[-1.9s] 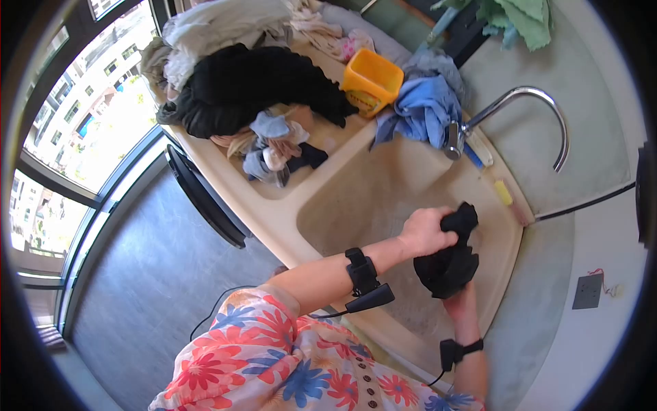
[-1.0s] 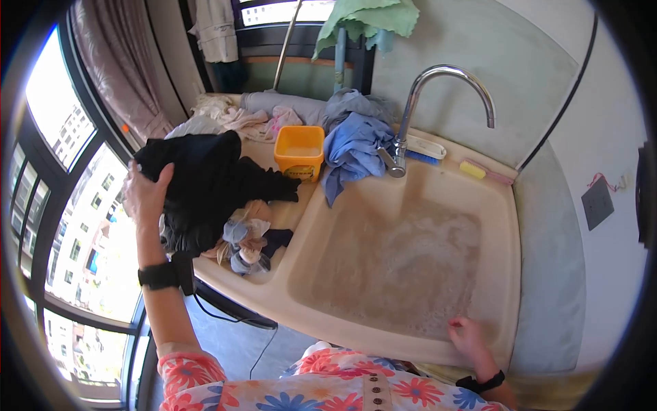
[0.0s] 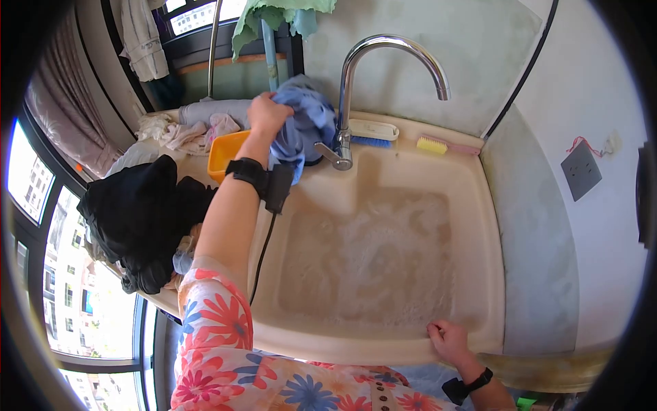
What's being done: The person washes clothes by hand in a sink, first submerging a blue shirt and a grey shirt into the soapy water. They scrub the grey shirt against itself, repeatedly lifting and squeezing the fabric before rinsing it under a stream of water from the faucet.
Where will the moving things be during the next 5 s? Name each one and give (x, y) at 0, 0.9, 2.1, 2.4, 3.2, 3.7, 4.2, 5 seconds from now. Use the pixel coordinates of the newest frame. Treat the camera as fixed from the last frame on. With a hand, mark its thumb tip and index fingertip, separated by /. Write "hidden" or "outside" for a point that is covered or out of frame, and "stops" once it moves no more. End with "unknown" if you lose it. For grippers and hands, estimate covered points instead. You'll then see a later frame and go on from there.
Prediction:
blue shirt: (301, 134) (344, 189) (371, 267) (361, 271) (371, 277) (412, 274) stops
grey shirt: (306, 95) hidden (344, 262) (353, 221) (355, 249) (356, 265) (367, 258) (348, 242)
left hand: (290, 112)/(274, 95) (259, 160)/(271, 100) (309, 187)/(312, 177) (348, 287)/(357, 247) (347, 269)/(354, 264) (335, 248)/(338, 239) (341, 243)/(337, 238) (311, 210)/(311, 208)
right hand: (431, 328)/(432, 327) (429, 329)/(430, 328) (400, 270)/(401, 244) (383, 288)/(379, 249) (404, 275)/(394, 270) (389, 248)/(383, 235) (405, 235)/(406, 237) (413, 228)/(410, 231)

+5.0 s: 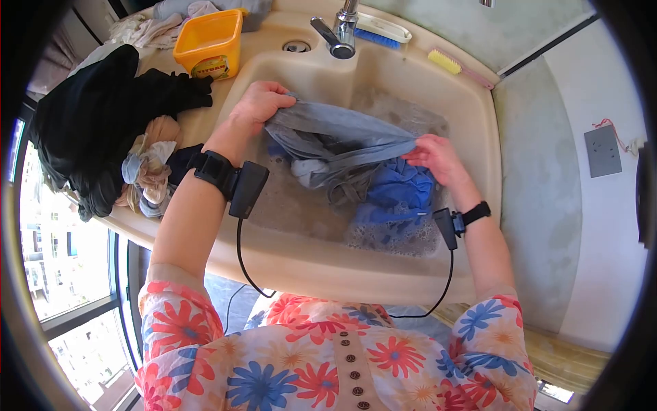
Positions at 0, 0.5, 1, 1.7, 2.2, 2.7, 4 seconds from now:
grey shirt: (339, 144) (366, 130) (381, 130) (386, 109) (362, 111) (364, 114) (397, 136)
left hand: (296, 99)/(296, 98) (317, 87)/(318, 90) (305, 77)/(311, 79) outside outside outside (320, 65)/(308, 79)
right hand: (418, 142)/(412, 144) (473, 122)/(465, 123) (493, 116)/(485, 117) (411, 146)/(413, 136) (489, 132)/(479, 125) (538, 118)/(531, 107) (503, 101)/(499, 95)

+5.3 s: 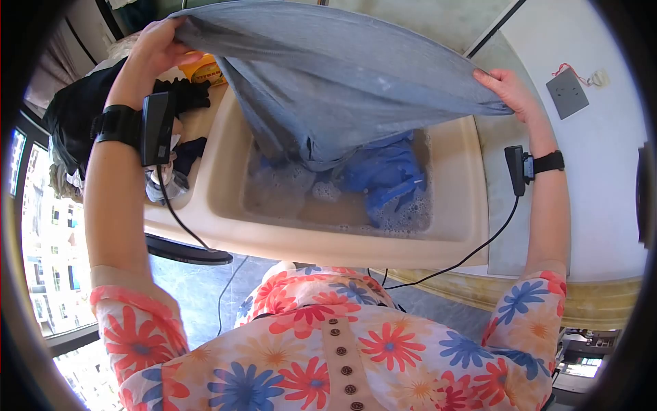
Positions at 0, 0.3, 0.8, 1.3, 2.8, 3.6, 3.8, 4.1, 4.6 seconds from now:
grey shirt: (339, 82) (331, 88) (332, 78) (341, 68) (348, 75) (353, 48) (358, 80) (349, 137) (362, 115)
left hand: (188, 16)/(198, 22) (194, 9)/(202, 4) (145, 17)/(152, 6) outside outside outside (200, 32)/(215, 32) (322, 109)/(323, 94) (371, 48)/(381, 51)
right hand: (477, 77)/(484, 88) (490, 114)/(492, 112) (531, 58)/(523, 53) (502, 45)/(495, 44) (495, 55)/(502, 61) (565, 5)/outside (517, 6)/(509, 3) (396, 53)/(392, 54) (390, 102)/(390, 96)

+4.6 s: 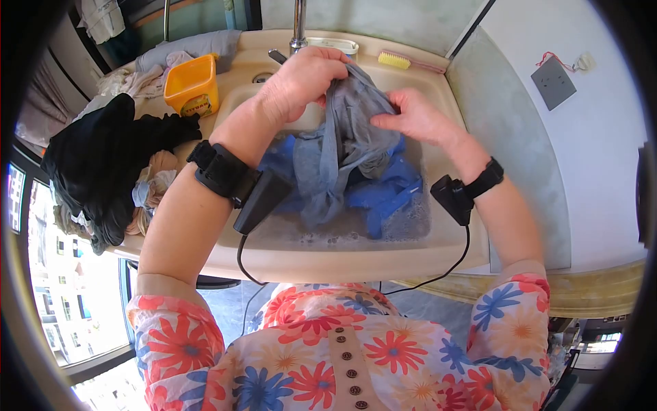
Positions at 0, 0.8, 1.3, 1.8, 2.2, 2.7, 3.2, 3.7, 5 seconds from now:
grey shirt: (344, 139) (303, 106) (312, 93) (318, 86) (304, 106) (301, 100) (284, 127) (329, 164) (328, 65)
left hand: (344, 74)/(354, 74) outside outside (213, 3)/(216, 5) (162, 17)/(171, 17) (161, 14)/(163, 15) (174, 70)/(181, 70) (268, 160)/(280, 151) (147, 3)/(151, 1)
right hand: (371, 121)/(371, 114) (351, 156)/(350, 158) (420, 112)/(411, 109) (453, 89)/(442, 93) (434, 102)/(429, 101) (459, 89)/(451, 88) (458, 154)/(461, 151) (389, 155)/(388, 146) (516, 14)/(510, 5)

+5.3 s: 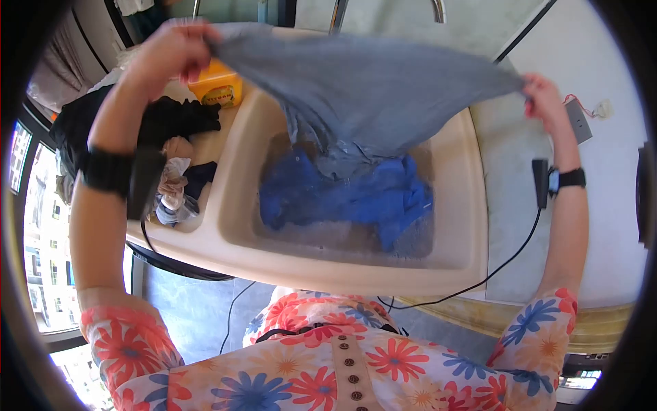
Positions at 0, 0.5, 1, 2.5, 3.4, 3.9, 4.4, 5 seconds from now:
grey shirt: (364, 98) (335, 183) (346, 170) (286, 165) (274, 168) (274, 170) (288, 168) (305, 157)
left hand: (206, 58)/(220, 43) (250, 212)/(260, 209) (311, 194)/(320, 185) (294, 147)/(301, 144) (272, 142)/(283, 141) (275, 140)/(284, 138) (295, 138)/(300, 125) (323, 146)/(327, 129)
right hand: (525, 86)/(519, 76) (431, 217)/(426, 214) (313, 225)/(315, 210) (237, 62)/(232, 63) (210, 54)/(213, 56) (286, 156)/(286, 154) (316, 183)/(311, 179) (343, 133)/(338, 129)

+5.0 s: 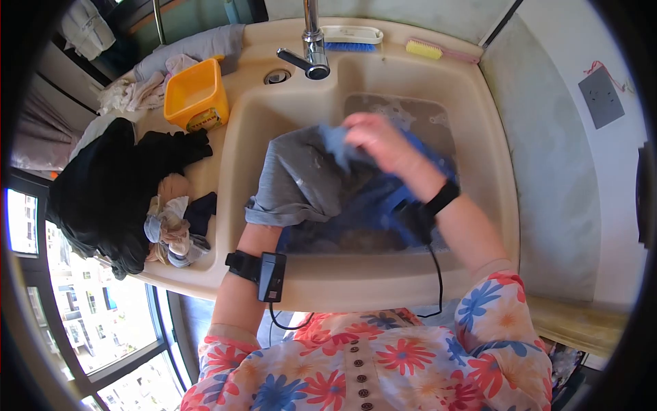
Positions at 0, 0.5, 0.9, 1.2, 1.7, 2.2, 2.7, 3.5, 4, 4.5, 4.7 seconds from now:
grey shirt: (306, 175) (283, 178) (305, 182) (298, 183) (367, 173) (376, 185) (367, 185) (387, 179) (363, 190) (378, 191) (389, 192)
left hand: (323, 159)/(326, 135) (262, 160)/(283, 146) (294, 152)/(316, 145) (291, 148)/(308, 138) (351, 154)/(362, 151) (399, 152)/(414, 155) (392, 157)/(401, 157) (372, 140)/(389, 136) (356, 173)/(369, 173) (392, 156)/(402, 163) (407, 166)/(417, 180)
right hand: (345, 139)/(338, 133) (288, 183)/(285, 172) (347, 158)/(342, 148) (332, 213)/(325, 194) (432, 135)/(425, 130) (388, 156)/(392, 150) (381, 159)/(389, 160) (426, 193)/(415, 186) (364, 177)/(371, 182) (391, 145)/(399, 151) (404, 160)/(392, 175)

